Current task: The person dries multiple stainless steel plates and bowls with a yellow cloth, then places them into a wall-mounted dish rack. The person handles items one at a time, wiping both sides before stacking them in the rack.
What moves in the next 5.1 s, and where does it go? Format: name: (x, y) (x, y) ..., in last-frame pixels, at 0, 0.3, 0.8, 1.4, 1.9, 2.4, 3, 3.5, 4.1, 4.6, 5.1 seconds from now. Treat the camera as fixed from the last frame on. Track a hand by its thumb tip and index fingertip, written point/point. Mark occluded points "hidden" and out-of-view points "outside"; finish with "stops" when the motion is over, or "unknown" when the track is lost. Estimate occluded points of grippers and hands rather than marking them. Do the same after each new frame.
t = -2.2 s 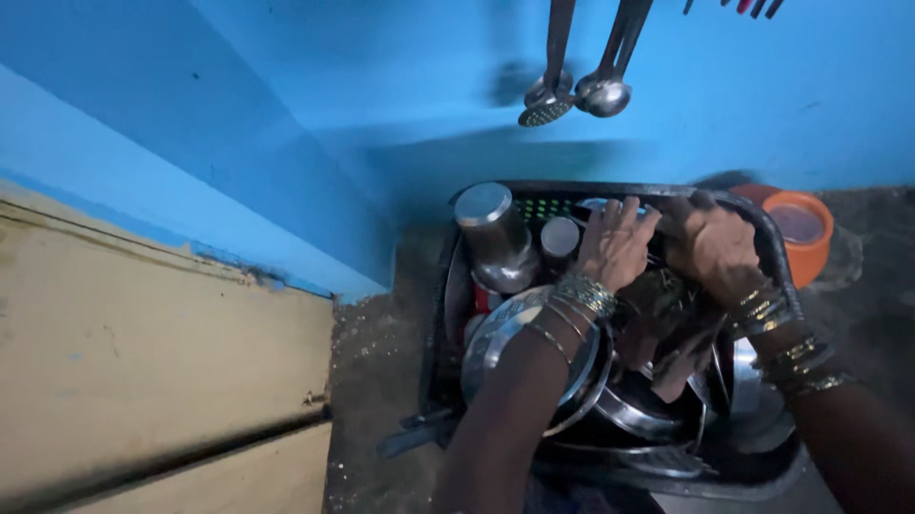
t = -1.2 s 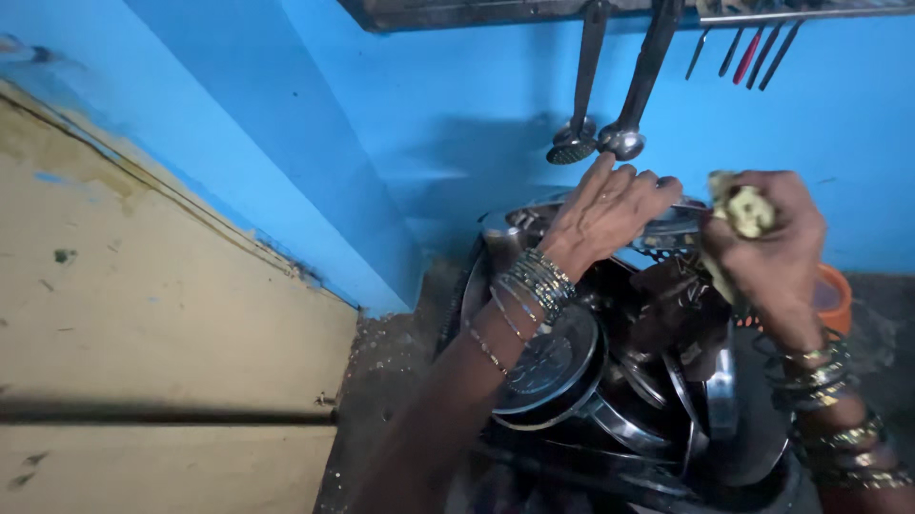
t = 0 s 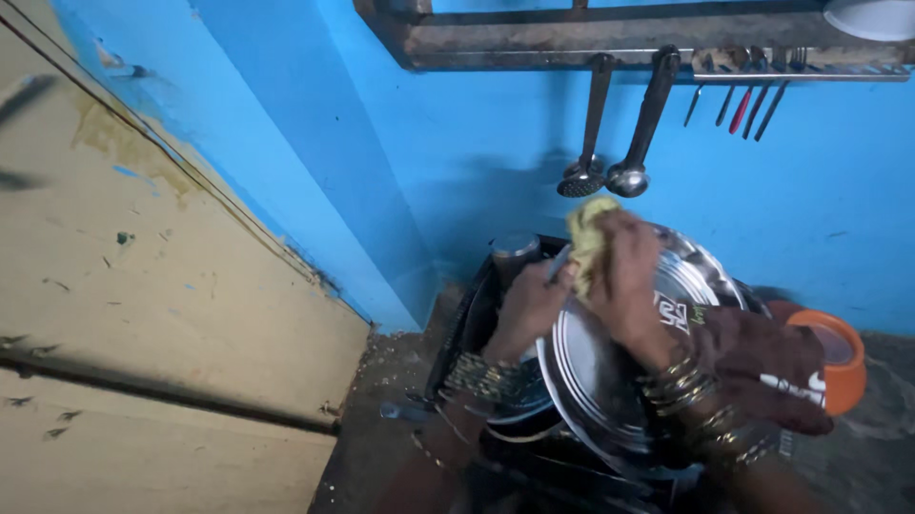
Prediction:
yellow and brown cloth: (693, 321) (672, 270) (652, 231) (604, 323) (632, 257) (599, 366) (727, 277) (706, 282) (705, 261) (697, 263) (596, 296)
steel plate with fluted rim: (650, 350) (650, 347) (625, 298) (610, 262) (614, 251) (595, 249) (635, 287) (646, 283) (634, 292) (621, 265) (594, 260)
left hand: (581, 269)/(575, 270) (583, 270)/(571, 257) (586, 245)/(586, 213) (535, 239)/(547, 234) (560, 229)/(562, 209) (524, 218)/(522, 200) (620, 270)/(619, 256) (647, 284)/(646, 234) (654, 291)/(652, 252) (621, 252)/(621, 247) (532, 211)/(567, 227)
right hand: (605, 258)/(606, 225) (648, 239)/(651, 200) (648, 214)/(677, 172) (578, 334)/(582, 301) (636, 237)/(655, 201) (597, 383)/(607, 332) (715, 191)/(710, 190) (733, 178)/(715, 213) (703, 153)/(683, 187) (707, 153)/(688, 170) (593, 297)/(589, 273)

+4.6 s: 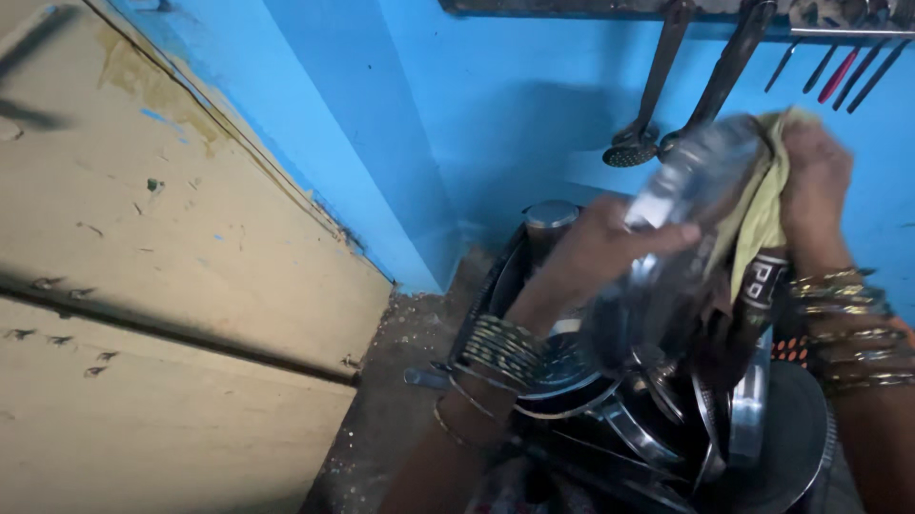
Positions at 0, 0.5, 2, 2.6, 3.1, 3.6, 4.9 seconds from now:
yellow and brown cloth: (758, 250) (644, 282) (675, 375) (652, 383) (677, 389) (692, 391) (697, 388)
steel plate with fluted rim: (679, 250) (644, 240) (600, 282) (563, 345) (554, 350) stops
deep smooth steel plate: hidden hidden (667, 281) (667, 281) (667, 281) (671, 288) (722, 208)
left hand: (683, 237)/(681, 230) (580, 182)/(617, 202) (616, 296)/(591, 306) (611, 371)/(591, 372) (652, 327)/(639, 311) (682, 307)/(707, 294) (716, 208)/(737, 195)
right hand: (790, 124)/(763, 143) (641, 283)/(638, 255) (667, 324)/(670, 320) (635, 327)/(646, 333) (673, 340)/(674, 326) (709, 339)/(729, 320) (704, 325)/(729, 314)

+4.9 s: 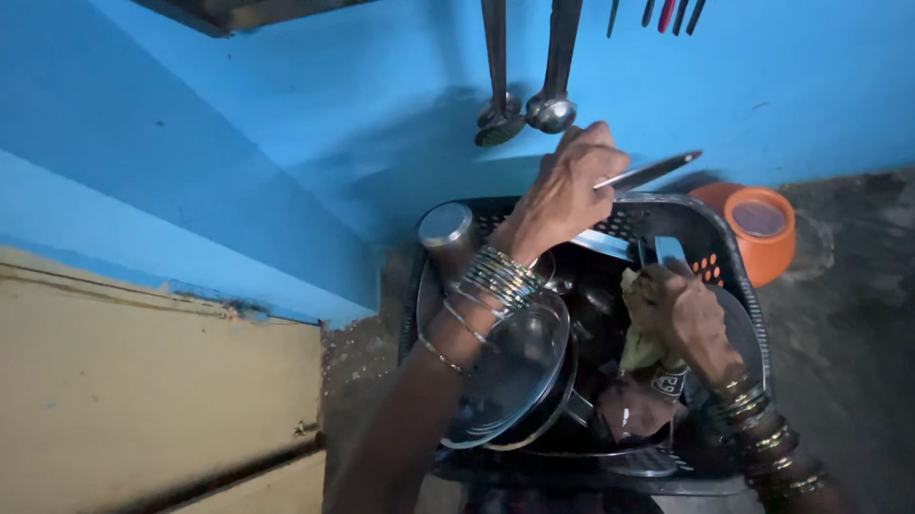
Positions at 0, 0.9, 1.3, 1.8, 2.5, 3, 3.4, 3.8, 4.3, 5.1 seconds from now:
yellow and brown cloth: (643, 357) (603, 276) (631, 267) (630, 257) (580, 340) (593, 338) (618, 370) (725, 251) (597, 315) (582, 314)
deep smooth steel plate: (608, 186) (630, 329) (650, 330) (591, 282) (596, 283) (569, 282) (585, 278) (611, 270) (592, 276) (522, 252)
left hand: (601, 183)/(616, 165) (571, 258)/(556, 228) (595, 291)/(580, 237) (531, 278)/(533, 264) (510, 271)/(529, 258) (489, 270)/(507, 256) (479, 267)/(454, 227) (527, 260)/(530, 255) (485, 224)/(538, 244) (402, 259)/(459, 238)
right hand: (629, 293)/(646, 271) (611, 211)/(626, 184) (630, 161)/(625, 161) (647, 185)/(672, 164) (554, 221)/(560, 199) (585, 317)/(601, 278) (612, 407)/(587, 336) (682, 186)/(680, 136) (532, 330)/(519, 284) (579, 337)/(578, 300)

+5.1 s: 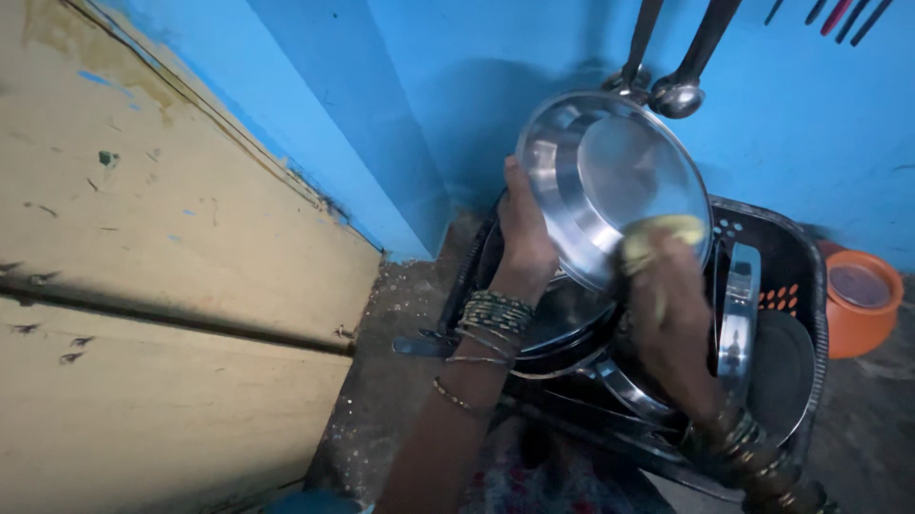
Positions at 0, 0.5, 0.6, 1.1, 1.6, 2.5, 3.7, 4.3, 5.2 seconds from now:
yellow and brown cloth: (650, 257) (630, 269) (634, 261) (684, 303) (666, 300) (653, 340) (704, 345) (695, 330) (722, 257)
deep smooth steel plate: (612, 196) (637, 203) (620, 218) (635, 221) (581, 231) (549, 310) (545, 320) stops
deep smooth steel plate: hidden hidden hidden hidden hidden (662, 232) (655, 223) (679, 155) (728, 274)
left hand: (510, 159)/(560, 167) (592, 153)/(624, 175) (601, 157)/(630, 194) (568, 147)/(593, 177) (600, 217)/(591, 218) (607, 329)/(584, 308) (674, 257)/(686, 252) (673, 147)/(688, 135) (693, 190)/(694, 185)
right hand: (640, 277)/(652, 243) (619, 174)/(621, 137) (648, 148)/(644, 121) (714, 207)/(712, 206) (667, 216)/(668, 228) (636, 275)/(642, 281) (706, 283)/(722, 261) (694, 275)/(725, 240) (759, 185)/(793, 140)

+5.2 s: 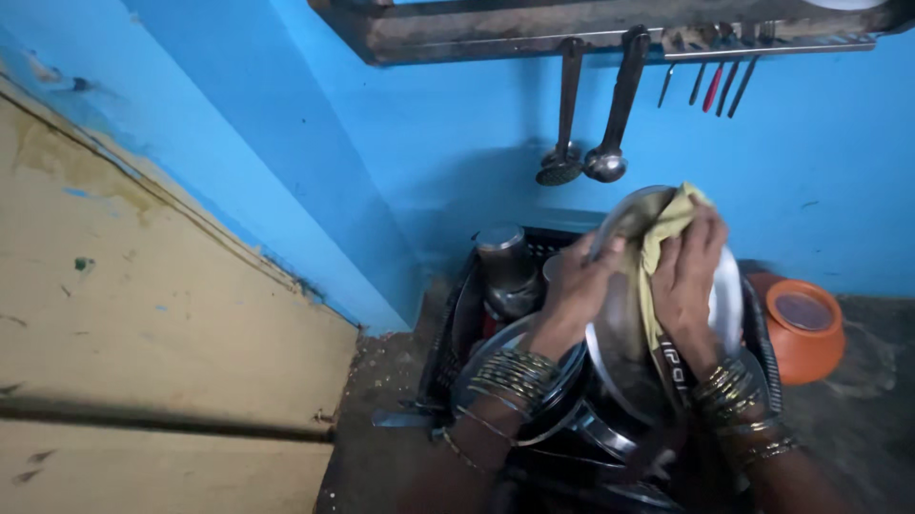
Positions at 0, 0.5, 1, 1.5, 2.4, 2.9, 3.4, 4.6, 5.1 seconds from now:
yellow and brown cloth: (658, 293) (696, 296) (681, 289) (609, 308) (603, 364) (767, 272) (617, 267) (595, 314) (663, 293)
deep smooth steel plate: (663, 307) (685, 325) (657, 316) (644, 286) (616, 269) (673, 259) (631, 273) (628, 258) (606, 257)
left hand: (623, 239)/(625, 234) (655, 279)/(656, 248) (613, 286)/(618, 273) (578, 262)/(584, 258) (555, 227)/(568, 219) (594, 239)/(580, 247) (576, 210)/(610, 246) (555, 222)/(597, 234) (535, 222)/(562, 230)
right hand: (673, 230)/(692, 192) (725, 190)/(704, 201) (705, 216)/(723, 212) (603, 325)/(611, 307) (596, 383)/(602, 324) (744, 212)/(759, 190) (589, 284)/(592, 250) (588, 258)/(587, 224) (677, 215)/(675, 216)

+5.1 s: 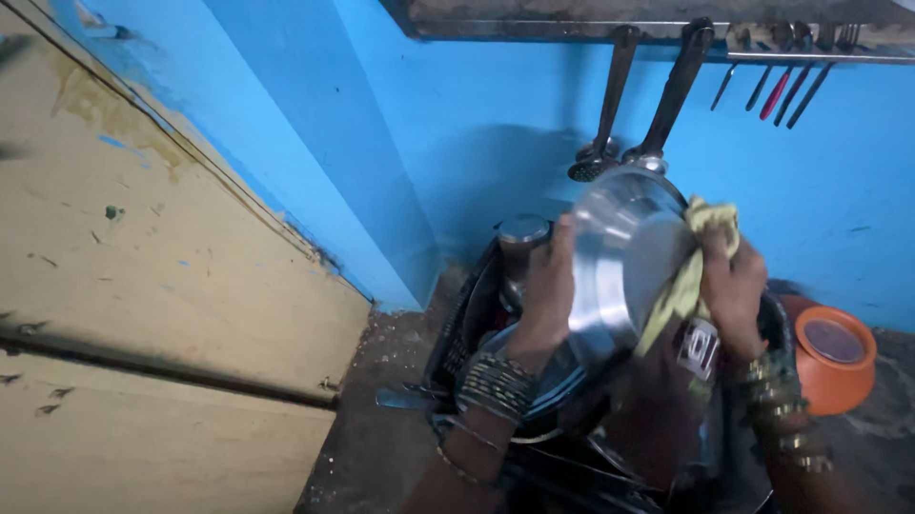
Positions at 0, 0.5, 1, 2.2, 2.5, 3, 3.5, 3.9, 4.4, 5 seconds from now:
yellow and brown cloth: (686, 307) (622, 311) (682, 294) (700, 302) (626, 291) (682, 288) (746, 321) (739, 316) (587, 297) (684, 292)
deep smooth steel plate: (632, 264) (629, 271) (652, 282) (639, 248) (633, 263) (651, 269) (675, 262) (611, 292) (595, 297) (658, 327)
left hand: (561, 219)/(588, 229) (550, 220)/(591, 231) (630, 252)/(616, 296) (554, 206)/(562, 242) (559, 219)/(595, 231) (620, 227)/(610, 282) (536, 227)/(554, 242) (545, 263)/(548, 242) (547, 246)/(559, 226) (602, 259)/(620, 236)
right hand: (713, 227)/(710, 227) (626, 328)/(621, 292) (702, 203)/(692, 199) (725, 272)/(722, 256) (628, 307)/(638, 267) (712, 195)/(721, 179) (838, 266)/(806, 261) (776, 258)/(746, 262) (572, 343)/(565, 304) (632, 242)/(641, 207)

